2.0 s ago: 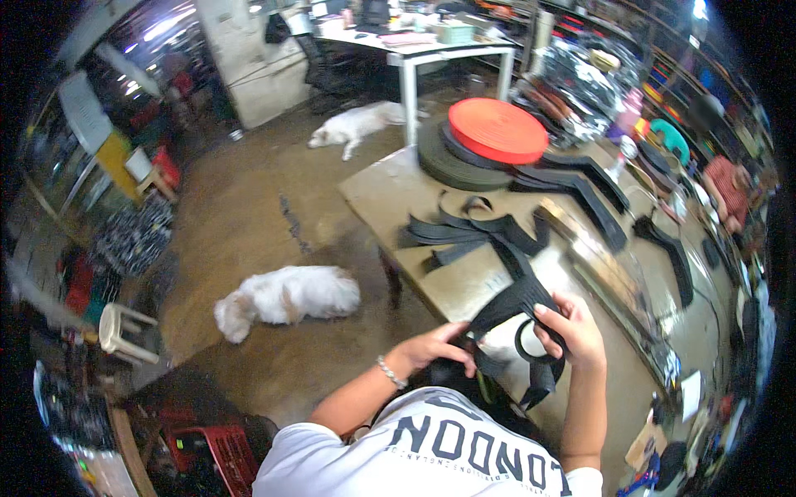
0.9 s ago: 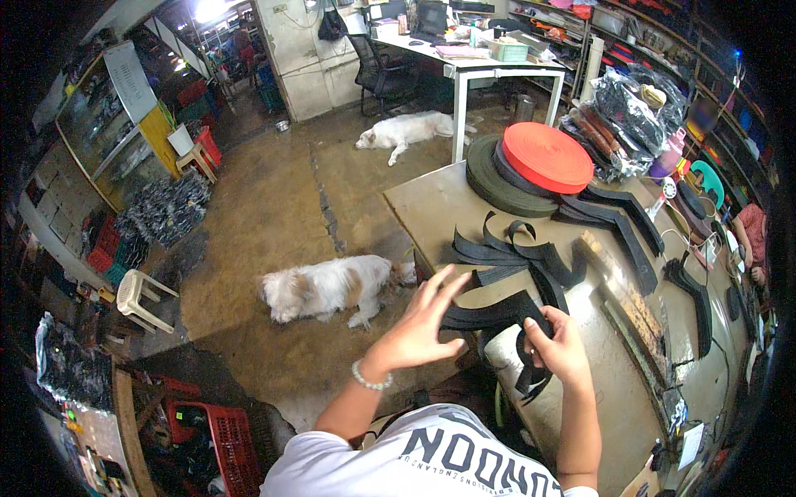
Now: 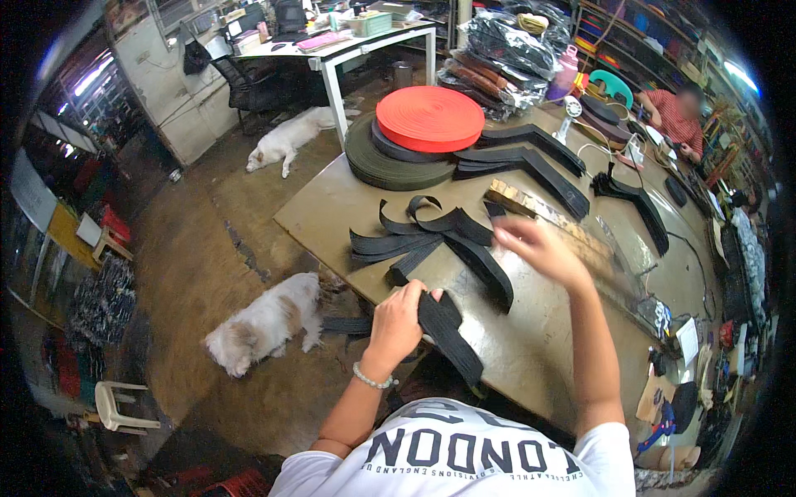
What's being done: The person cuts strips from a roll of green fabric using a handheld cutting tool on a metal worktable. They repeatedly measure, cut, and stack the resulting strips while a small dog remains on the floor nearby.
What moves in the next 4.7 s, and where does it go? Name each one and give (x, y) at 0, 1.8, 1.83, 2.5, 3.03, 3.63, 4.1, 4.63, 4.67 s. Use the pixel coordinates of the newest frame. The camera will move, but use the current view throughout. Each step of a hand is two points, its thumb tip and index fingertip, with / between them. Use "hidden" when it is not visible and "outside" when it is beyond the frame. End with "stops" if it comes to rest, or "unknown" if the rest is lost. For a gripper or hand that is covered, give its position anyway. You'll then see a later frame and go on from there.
bundle of black webbing strips: (425, 317) (446, 281) (444, 283) (534, 301) (563, 321) (557, 328) (525, 324) (526, 313) (527, 313)
left hand: (435, 296)/(421, 293) (439, 286)/(440, 262) (439, 279)/(440, 251) (534, 283)/(552, 259) (576, 306)/(581, 281) (569, 310)/(603, 281) (510, 311)/(516, 293) stops
right hand: (499, 242)/(495, 232) (466, 270)/(466, 241) (467, 275)/(465, 244) (544, 313)/(548, 282) (570, 333)/(583, 325) (569, 317)/(566, 313) (559, 358)/(554, 347) (538, 327)/(544, 303) (544, 329)/(548, 306)

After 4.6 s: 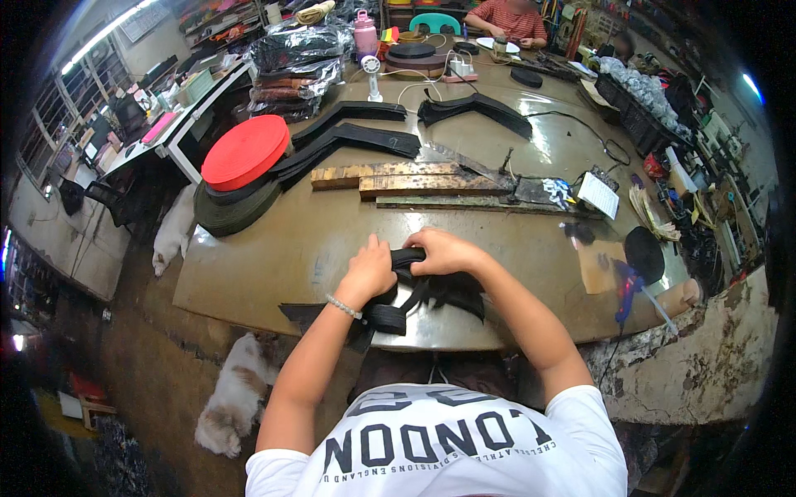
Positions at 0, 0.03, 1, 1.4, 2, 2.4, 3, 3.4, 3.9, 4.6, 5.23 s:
bundle of black webbing strips: (400, 267) (402, 266) (399, 272) (397, 273) (394, 270) (393, 271) (394, 271) (391, 273) (392, 275) (422, 254) (438, 245)
small white chalk piece: hidden hidden (564, 224) (567, 240) (475, 285) (483, 285) (521, 271) (564, 264) stops
left hand: (386, 275)/(380, 255) (385, 274)/(379, 254) (454, 307)/(462, 272) (461, 299)/(470, 279) (462, 299)/(471, 278) (463, 299)/(472, 278) (463, 299)/(472, 278) (453, 300)/(462, 276) (396, 301)/(394, 271) (417, 271)/(409, 240) (382, 270)/(382, 250)
right hand: (414, 273)/(412, 249) (421, 271)/(418, 249) (533, 277)/(529, 261) (561, 245)/(563, 241) (478, 299)/(480, 289) (487, 296)/(487, 285) (519, 281)/(521, 272) (405, 292)/(406, 262) (389, 275)/(390, 254) (432, 261)/(437, 242) (451, 256)/(463, 234)

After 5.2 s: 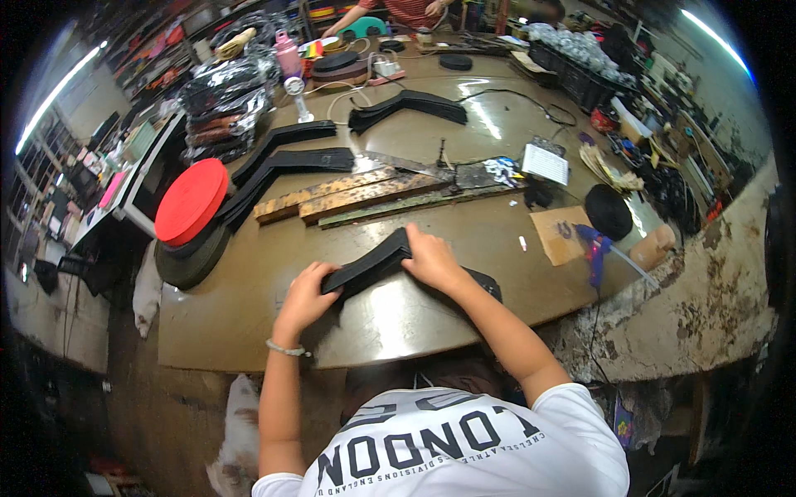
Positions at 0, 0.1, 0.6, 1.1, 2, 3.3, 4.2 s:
bundle of black webbing strips: (388, 253) (387, 256) (388, 262) (384, 263) (379, 268) (389, 253) (414, 128)
left hand: (339, 290)/(334, 271) (338, 290)/(335, 271) (340, 286)/(331, 277) (346, 291)/(339, 269) (326, 312)/(329, 287) (378, 263)/(366, 236) (399, 149)/(384, 127)
right hand: (404, 261)/(412, 236) (405, 262)/(412, 237) (401, 270)/(415, 240) (400, 271)/(417, 244) (403, 269)/(411, 243) (414, 284)/(416, 272) (450, 146)/(454, 135)

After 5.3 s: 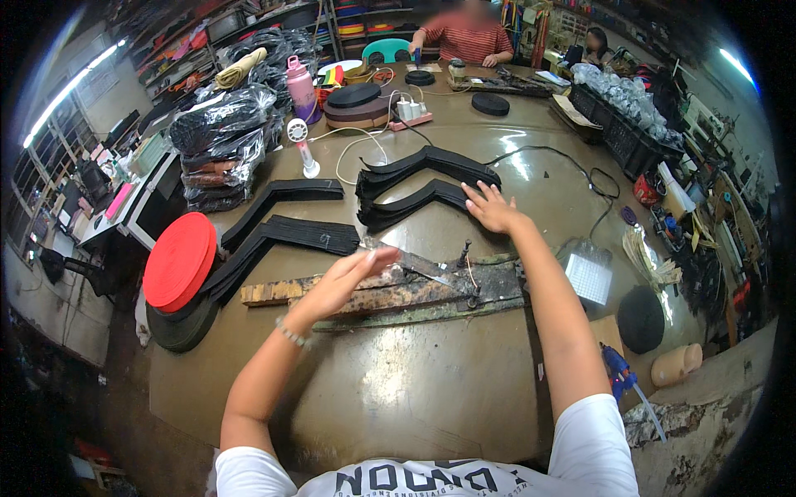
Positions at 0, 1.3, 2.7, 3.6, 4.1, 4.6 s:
left hand: (374, 253)/(394, 247) outside (379, 459)/(381, 446) (363, 447)/(357, 435) (318, 459)/(318, 457) (328, 489)/(328, 484)

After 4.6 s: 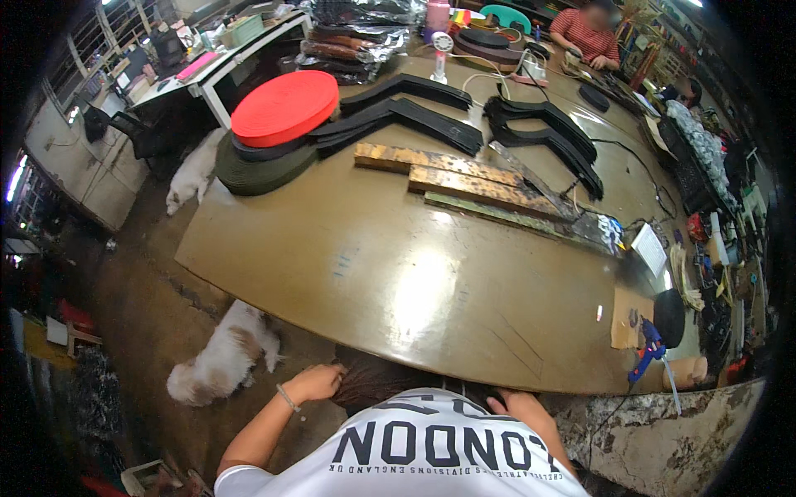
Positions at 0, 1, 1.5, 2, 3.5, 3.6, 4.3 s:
red webbing roll: (285, 106) (234, 175) (222, 198) (218, 192) (291, 99) stops
grey webbing roll: (274, 143) (238, 229) (245, 245) (241, 236) (303, 127) stops
olive green webbing roll: (266, 164) (240, 245) (255, 259) (255, 259) (240, 218) (240, 220) (269, 206)
left hand: (349, 389)/(347, 385) (276, 268)/(261, 261) (188, 224)/(167, 226) (198, 227)/(167, 236) (198, 236)/(188, 248) (198, 246)/(188, 258) (263, 273)/(253, 247)
right hand: (494, 402)/(502, 402) (490, 378)/(477, 360) (450, 355)/(437, 354) (463, 346)/(447, 347) (466, 342)/(450, 342) (465, 343)/(449, 343) (454, 353)/(442, 350)

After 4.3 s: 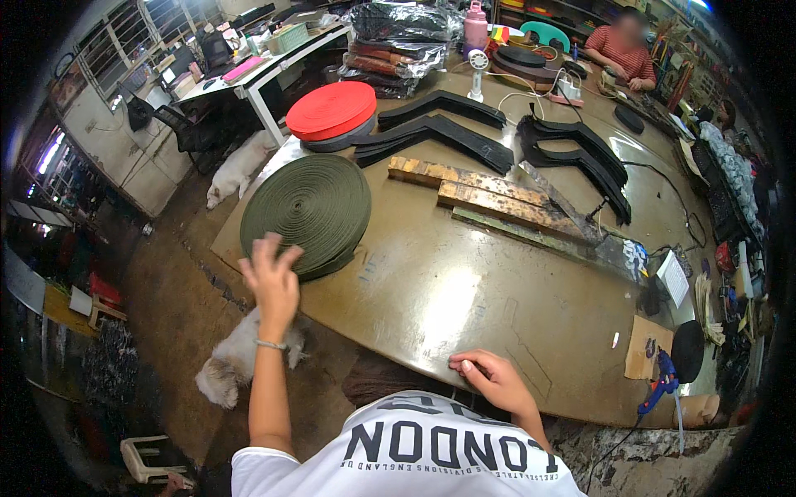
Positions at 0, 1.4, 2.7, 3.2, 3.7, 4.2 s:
olive green webbing roll: (305, 209) (388, 276) (389, 277) (377, 281) (368, 306) (413, 309)
left hand: (293, 270)/(286, 245) (422, 349)/(415, 337) (457, 326)/(467, 288) (466, 278)/(467, 265) (370, 201)/(357, 200) (353, 224)/(345, 228)
right hand: (464, 365)/(454, 361) (644, 302)/(643, 300) (652, 261)/(655, 262) (433, 398)/(420, 395) (427, 386)/(414, 391) (470, 391)/(463, 395)

